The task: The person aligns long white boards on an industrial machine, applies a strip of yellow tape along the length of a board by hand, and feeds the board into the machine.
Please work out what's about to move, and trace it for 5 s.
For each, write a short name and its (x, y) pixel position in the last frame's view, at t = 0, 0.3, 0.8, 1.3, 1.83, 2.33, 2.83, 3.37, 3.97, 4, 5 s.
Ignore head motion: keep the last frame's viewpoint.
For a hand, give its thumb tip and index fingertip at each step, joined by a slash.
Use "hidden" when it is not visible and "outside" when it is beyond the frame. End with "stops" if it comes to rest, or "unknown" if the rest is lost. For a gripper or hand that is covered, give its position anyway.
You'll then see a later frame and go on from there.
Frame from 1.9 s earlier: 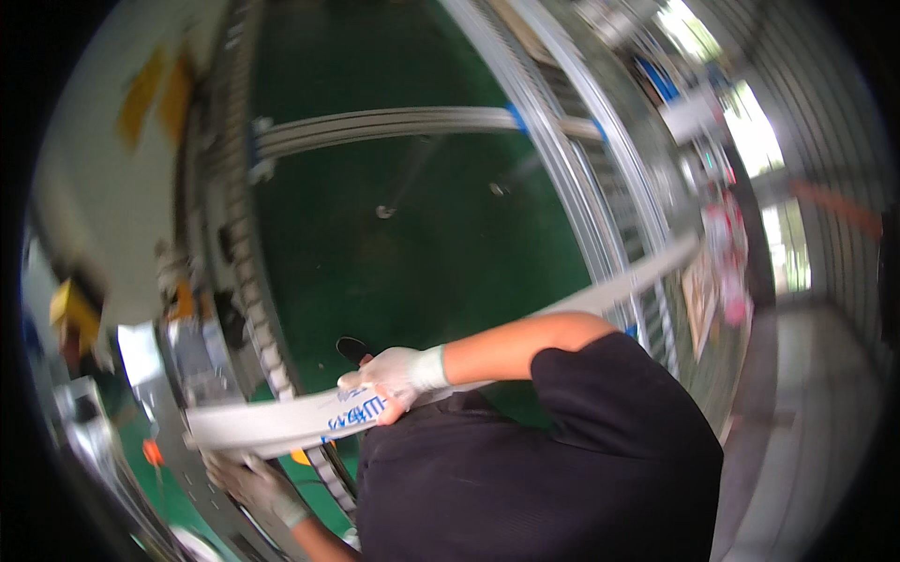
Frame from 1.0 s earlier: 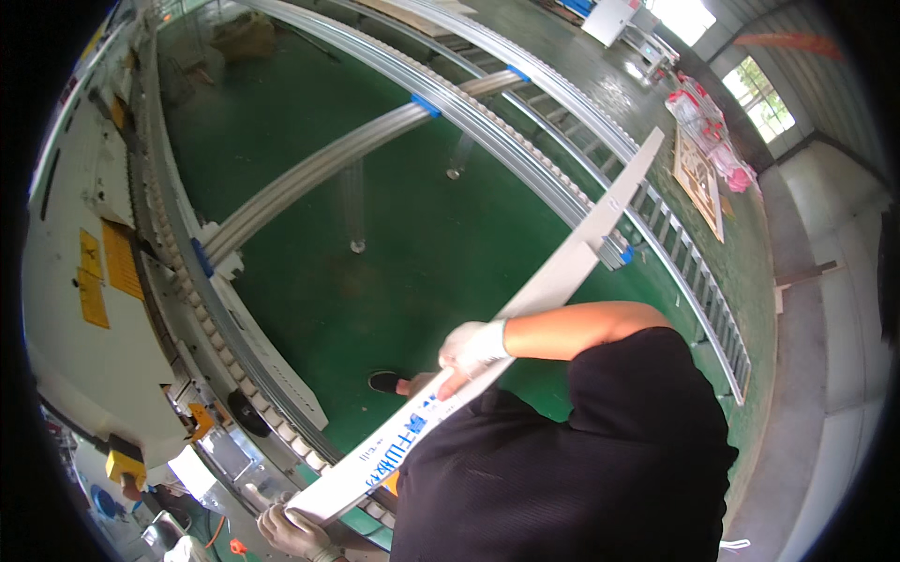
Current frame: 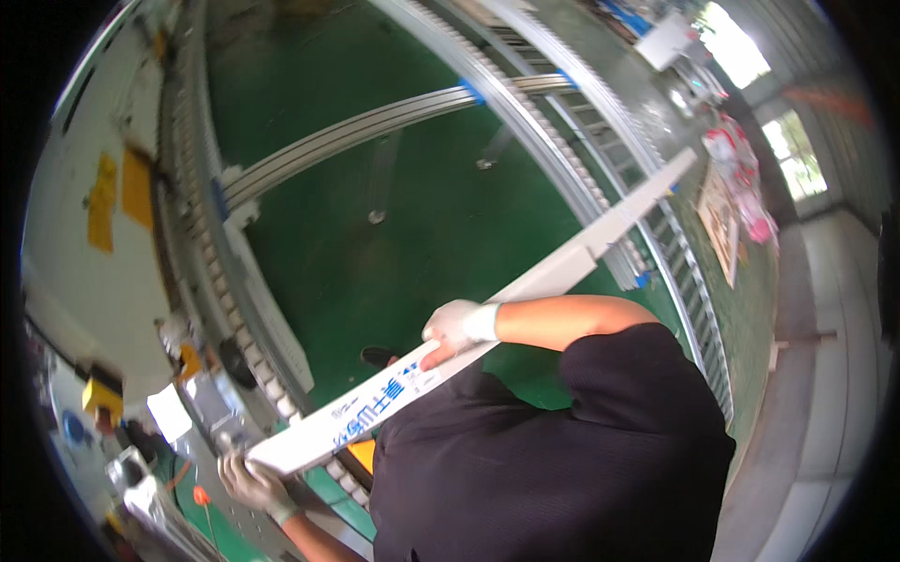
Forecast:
shorter white board with blue lettering: (415, 371) (417, 371) (379, 396) (354, 364) (351, 357) (330, 379) (328, 381) (328, 380) (330, 375) (331, 376) (291, 394)
longer white board: (605, 232) (611, 229) (597, 249) (367, 403) (353, 412) (328, 427) (323, 429) (329, 428) (358, 398) (359, 402) (327, 424)
left hand: (249, 459)/(239, 453) (248, 460)/(238, 453) (280, 473)/(245, 482) (301, 457)/(264, 473) (302, 459)/(264, 474) (282, 442)/(248, 439) (279, 444)/(248, 437) (266, 425)/(238, 411) (255, 423)/(236, 411) stops
right hand: (425, 371)/(450, 347) (425, 369)/(449, 345) (406, 410)/(357, 380) (397, 364)/(357, 333) (370, 364)/(362, 331) (369, 357)/(370, 333) (368, 357)/(369, 336) (363, 359)/(369, 338) (354, 371)/(335, 340) (354, 372)/(336, 340) (358, 428)/(298, 395)

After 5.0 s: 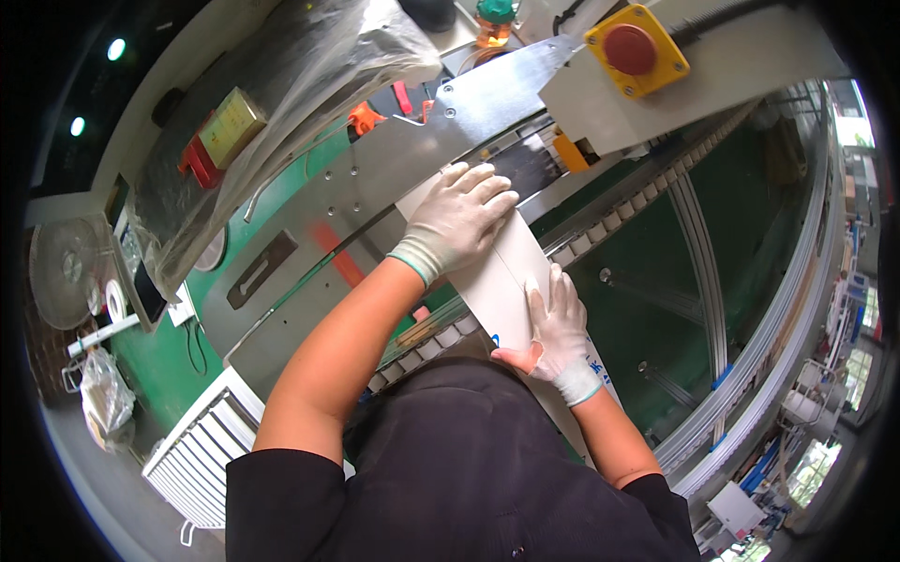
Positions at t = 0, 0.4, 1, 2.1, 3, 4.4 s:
shorter white board with blue lettering: (541, 281) (535, 273) (580, 353) (567, 346) (569, 337) (595, 358)
longer white board: (510, 323) (509, 320) (505, 362) (520, 365) (524, 363) (517, 370)
roll of yellow tape: hidden hidden hidden hidden (593, 284) (515, 270)
left hand: (499, 219)/(510, 197) (504, 229)/(512, 198) (495, 226)/(508, 206) (484, 222)/(504, 206) (491, 206)/(514, 190) (516, 232)/(521, 211)

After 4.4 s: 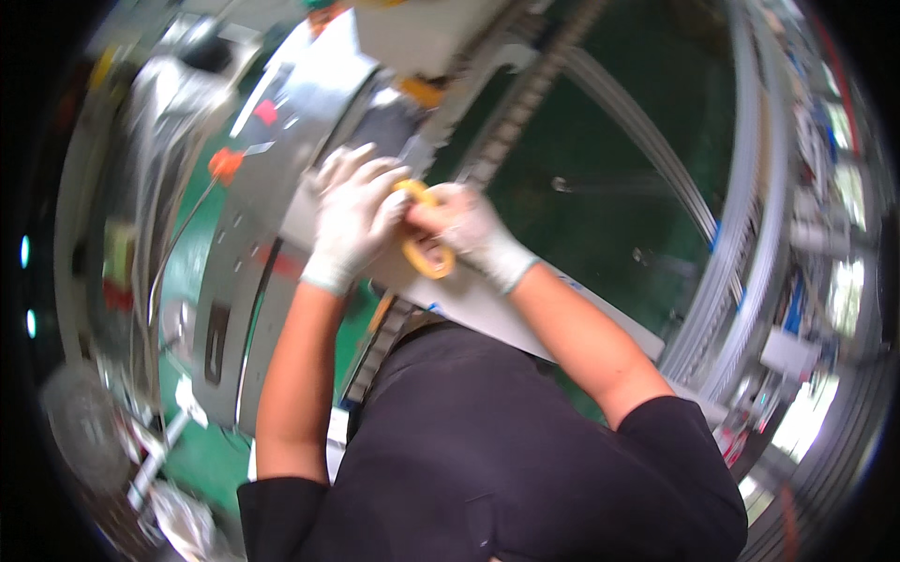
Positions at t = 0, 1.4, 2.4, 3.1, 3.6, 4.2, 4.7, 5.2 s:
shorter white board with blue lettering: (548, 278) (566, 295) (497, 268) (491, 268) (484, 268) (512, 292) (508, 314) (513, 326)
longer white board: (499, 316) (493, 321) (682, 405) stops
roll of yellow tape: (425, 230) (452, 191) (538, 260) (537, 254) (535, 249) (608, 282) (577, 309) (585, 319)
left hand: (400, 196)/(399, 172) (402, 196)/(389, 182) (412, 179)/(395, 173) (448, 143)/(407, 164) (352, 90)/(283, 143) (364, 162)/(338, 196) (417, 256)/(404, 246) (397, 258)/(391, 245)
right hand: (406, 211)/(411, 222) (467, 218)/(463, 180) (537, 263)/(528, 255) (524, 266)/(514, 266) (553, 240)/(537, 231) (626, 280)/(619, 269) (594, 311)/(595, 297) (598, 322)/(602, 304)

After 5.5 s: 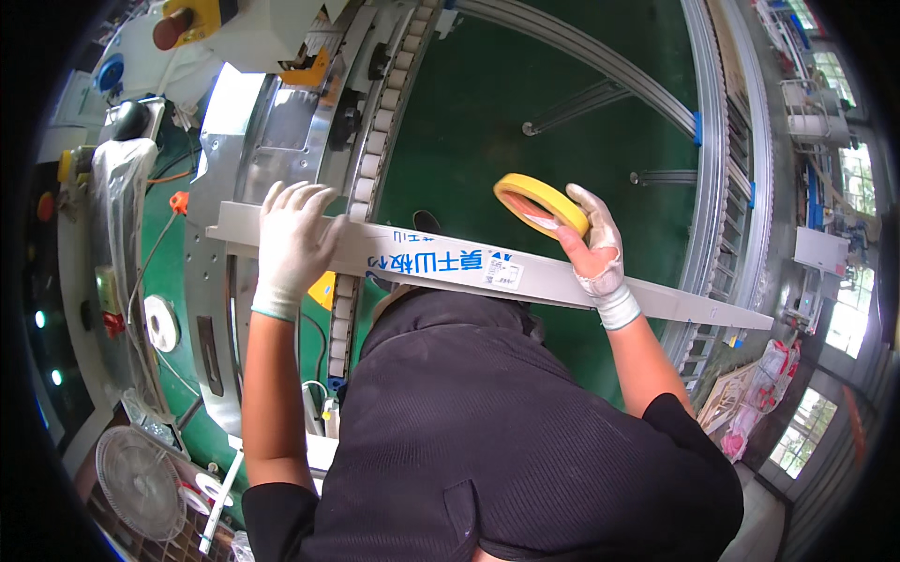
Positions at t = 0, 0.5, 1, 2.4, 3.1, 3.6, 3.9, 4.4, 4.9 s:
roll of yellow tape: (540, 205) (421, 260) (409, 255) (397, 278) (399, 345) (381, 375) (379, 368) (403, 352) (389, 343)
left hand: (339, 217)/(332, 191) (424, 270)/(416, 227) (373, 272)/(356, 232) (381, 292)/(365, 248) (386, 361)/(387, 332) (374, 384)/(369, 363) (377, 376)/(372, 354) (399, 366)/(393, 339) (388, 358)/(384, 330)
right hand: (557, 232)/(569, 190) (439, 278)/(431, 212) (434, 281)/(413, 219) (444, 289)/(418, 246) (421, 343)/(403, 336) (401, 367)/(392, 363) (391, 364)/(392, 357) (418, 348)/(412, 342) (402, 344)/(399, 332)

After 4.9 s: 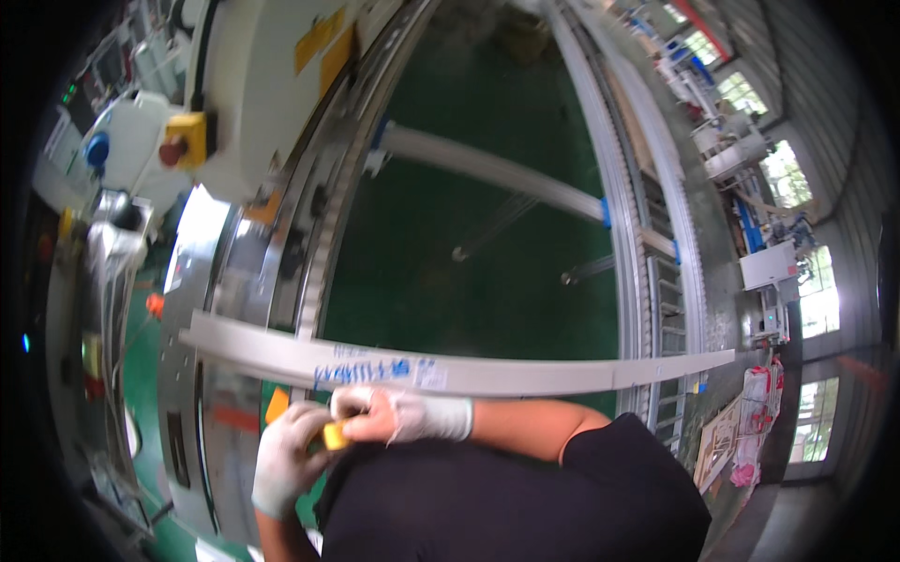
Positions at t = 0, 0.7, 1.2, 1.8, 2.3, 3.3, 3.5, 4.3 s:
roll of yellow tape: (336, 434) (293, 375) (329, 369) (335, 379) (356, 394) (392, 398) (398, 418) (421, 417)
left hand: (337, 448)/(331, 422) (266, 402)/(255, 370) (287, 373)/(286, 358) (303, 387)/(300, 382) (233, 398)/(228, 402) (201, 354)/(198, 358) (209, 363)/(205, 368) (190, 395)/(189, 402)
right hand: (347, 434)/(345, 426) (329, 387)/(296, 363) (366, 389)/(330, 374) (358, 389)/(320, 364) (380, 414)/(338, 384) (401, 410)/(369, 389) (411, 430)/(375, 406) (436, 439)/(424, 417)

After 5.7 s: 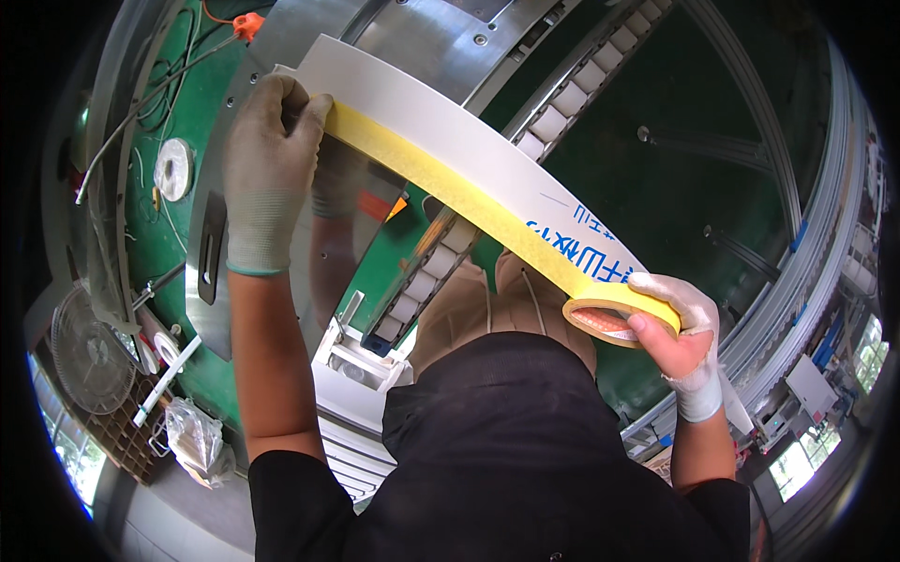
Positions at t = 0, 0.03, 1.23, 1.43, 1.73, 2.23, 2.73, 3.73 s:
roll of yellow tape: (620, 313) (619, 314) (624, 321) (644, 350) (631, 372) (662, 393) (652, 369) (648, 355)
left hand: (324, 101)/(305, 111) (324, 101)/(304, 110) (373, 199)/(401, 125) (368, 182)/(397, 124) (359, 174)/(389, 122) (342, 172)/(370, 119) (349, 163)/(372, 115) (353, 162)/(380, 115)
right hand: (633, 323)/(635, 280) (632, 322)/(633, 280) (640, 327)/(638, 289) (637, 357)/(636, 323) (630, 388)/(621, 346) (656, 405)/(657, 376) (635, 398)/(639, 361) (639, 363)/(634, 340)

